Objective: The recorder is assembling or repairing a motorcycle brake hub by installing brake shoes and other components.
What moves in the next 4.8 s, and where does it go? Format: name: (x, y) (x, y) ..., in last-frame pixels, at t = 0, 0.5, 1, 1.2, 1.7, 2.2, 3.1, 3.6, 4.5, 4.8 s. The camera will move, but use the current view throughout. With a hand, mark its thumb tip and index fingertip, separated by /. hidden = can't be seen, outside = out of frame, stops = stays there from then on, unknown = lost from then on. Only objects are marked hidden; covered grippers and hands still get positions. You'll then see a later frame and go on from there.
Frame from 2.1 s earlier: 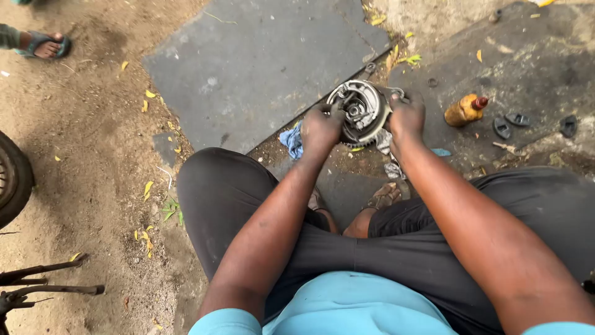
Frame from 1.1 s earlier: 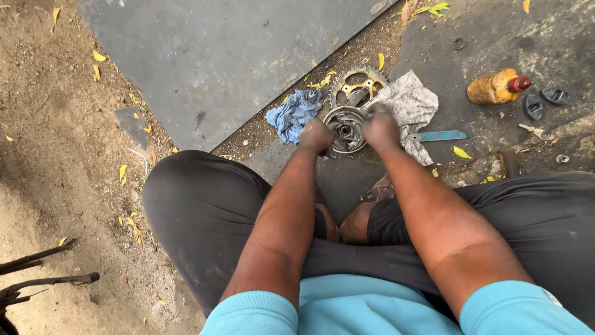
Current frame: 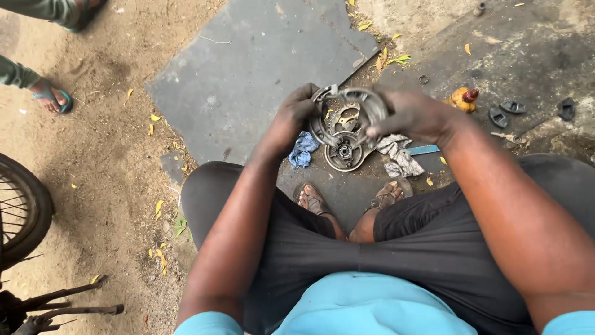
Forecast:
pair of spring-linked curved brake shoes: (348, 116) (342, 136) (342, 138) (348, 132) (342, 136) (345, 140) (349, 142) (352, 137) (332, 124) (331, 131)
left hand: (318, 108)/(322, 105) (324, 109)/(320, 116) (329, 114)/(332, 106) (327, 114)/(328, 106) (330, 115)/(330, 105) (335, 123)/(333, 110) (340, 125)/(337, 112) (345, 132)/(335, 112) (311, 107)/(314, 104) (309, 114)/(309, 111)
right hand: (370, 134)/(357, 110) (355, 160)/(342, 121) (355, 166)/(355, 116) (356, 150)/(350, 108) (342, 156)/(339, 122) (347, 160)/(340, 129) (363, 173)/(346, 149) (363, 163)/(345, 128) (350, 148)/(358, 79) (349, 152)/(355, 82)

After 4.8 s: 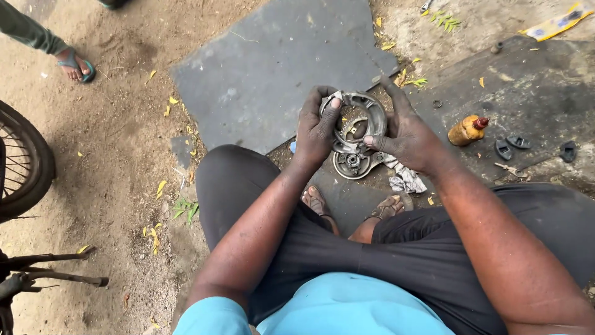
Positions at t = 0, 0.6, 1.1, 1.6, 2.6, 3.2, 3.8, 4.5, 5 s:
pair of spring-linked curved brake shoes: (354, 120) (353, 118) (352, 116) (353, 123) (366, 126) (357, 128) (361, 130) (362, 123) (364, 125)
left hand: (339, 100)/(337, 98) (335, 99)/(338, 98) (335, 100)/(335, 97) (337, 101)/(335, 97) (353, 113)/(348, 99) (343, 111)/(343, 98) (347, 108)/(348, 104) (348, 105)/(347, 100) (350, 111)/(349, 99)
right hand: (368, 142)/(384, 79) (365, 132)/(374, 84) (359, 123)/(384, 72) (362, 150)/(361, 90) (367, 149)/(368, 92) (357, 148)/(352, 106) (372, 109)/(365, 113) (365, 106)/(372, 99) (369, 105)/(366, 91)

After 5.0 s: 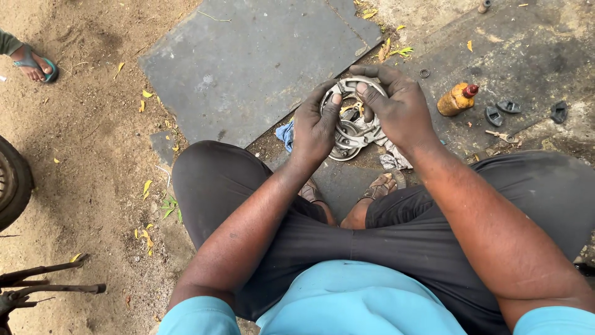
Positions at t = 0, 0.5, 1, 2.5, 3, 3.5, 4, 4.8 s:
pair of spring-linked curved brake shoes: (354, 111) (352, 110) (351, 123) (341, 127) (350, 121) (356, 104) (366, 85) (381, 101)
left hand: (338, 97)/(336, 83) (336, 96)/(337, 79) (335, 93)/(339, 103) (310, 89)/(317, 105) (303, 76)/(336, 91) (343, 103)/(340, 86) (355, 111)/(355, 107) (371, 132)/(320, 121)
right hand: (357, 89)/(352, 74) (357, 87)/(350, 75) (346, 109)/(341, 93) (353, 123)/(360, 98) (356, 109)/(363, 96) (362, 98)/(369, 80) (390, 88)/(388, 67) (393, 95)/(417, 100)

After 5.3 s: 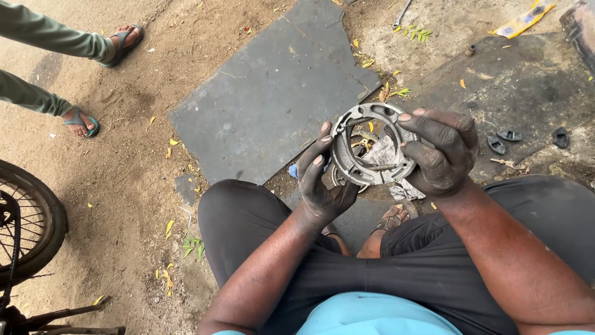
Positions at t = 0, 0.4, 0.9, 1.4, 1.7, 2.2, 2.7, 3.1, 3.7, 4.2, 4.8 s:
pair of spring-linked curved brake shoes: (373, 144) (371, 146) (353, 147) (351, 171) (353, 176) (351, 174) (351, 173) (352, 175) (352, 175) (351, 178) (357, 180)
left hand: (375, 177)/(320, 158) (369, 169)/(343, 139) (336, 135)/(342, 138) (342, 171)/(338, 174) (345, 180)/(338, 180) (345, 178)/(338, 177) (347, 175)/(338, 177) (344, 177)/(337, 175) (346, 177)/(334, 167) (345, 177)/(335, 165) (349, 173)/(337, 170)
right hand: (384, 141)/(406, 149) (377, 136)/(401, 139) (362, 129)/(352, 127) (355, 172)/(350, 161) (356, 175)/(352, 165) (354, 173)/(351, 162) (356, 173)/(353, 162) (357, 173)/(354, 163) (356, 173)/(349, 157) (355, 176)/(351, 159) (357, 171)/(364, 164)

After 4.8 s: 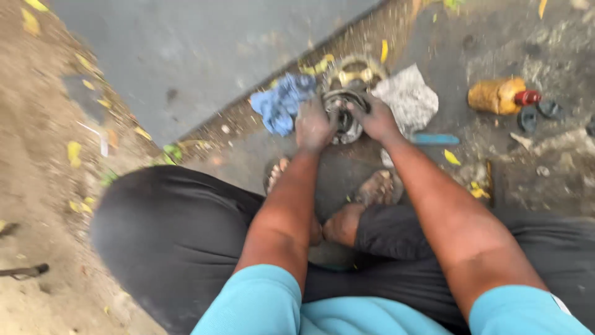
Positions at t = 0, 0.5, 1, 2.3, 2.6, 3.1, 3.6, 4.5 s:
round metal brake backing plate with lever arm: (345, 115) (356, 86) (374, 106) (351, 154) (352, 144) (361, 167) (351, 144) (373, 149)
pair of spring-linked curved brake shoes: (345, 117) (356, 84) (376, 96) (350, 150) (350, 139) (358, 163) (348, 143) (369, 144)
left hand: (337, 106)/(320, 94) (347, 59)/(320, 59) (331, 75)/(299, 71) (284, 93)/(318, 84) (292, 100)/(322, 90) (326, 131)/(349, 128) (306, 103)/(320, 101) (323, 79)/(343, 78)
right hand: (349, 107)/(360, 92) (364, 53)/(371, 45) (411, 133)/(391, 88) (358, 208)/(371, 132) (361, 186)/(377, 116) (365, 190)/(391, 104) (352, 183)/(397, 90) (398, 170)/(428, 122)

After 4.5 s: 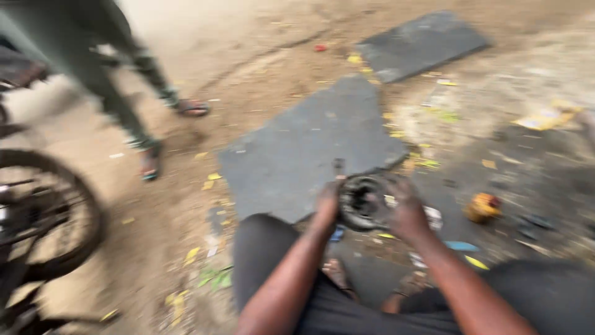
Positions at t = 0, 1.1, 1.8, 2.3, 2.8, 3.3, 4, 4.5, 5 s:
round metal brake backing plate with lever arm: (364, 202) (378, 216) (379, 207) (376, 206) (380, 192) (375, 202) (376, 206) (379, 209) (380, 220)
pair of spring-linked curved brake shoes: (363, 202) (378, 216) (378, 207) (377, 209) (383, 200) (376, 205) (376, 207) (379, 211) (365, 220)
left hand: (339, 177)/(351, 183) (359, 188)/(362, 198) (373, 192)/(365, 187) (374, 196)/(364, 185) (381, 211)/(360, 177) (366, 197)/(356, 182) (352, 184)/(356, 190) (350, 183)/(357, 190) (355, 182)/(372, 194)
right hand: (371, 199)/(377, 178) (381, 208)/(382, 187) (387, 195)/(392, 180) (385, 197)/(389, 182) (384, 213)/(415, 153) (376, 198)/(386, 170) (374, 200)/(381, 182) (366, 205)/(389, 168) (421, 191)/(398, 154)

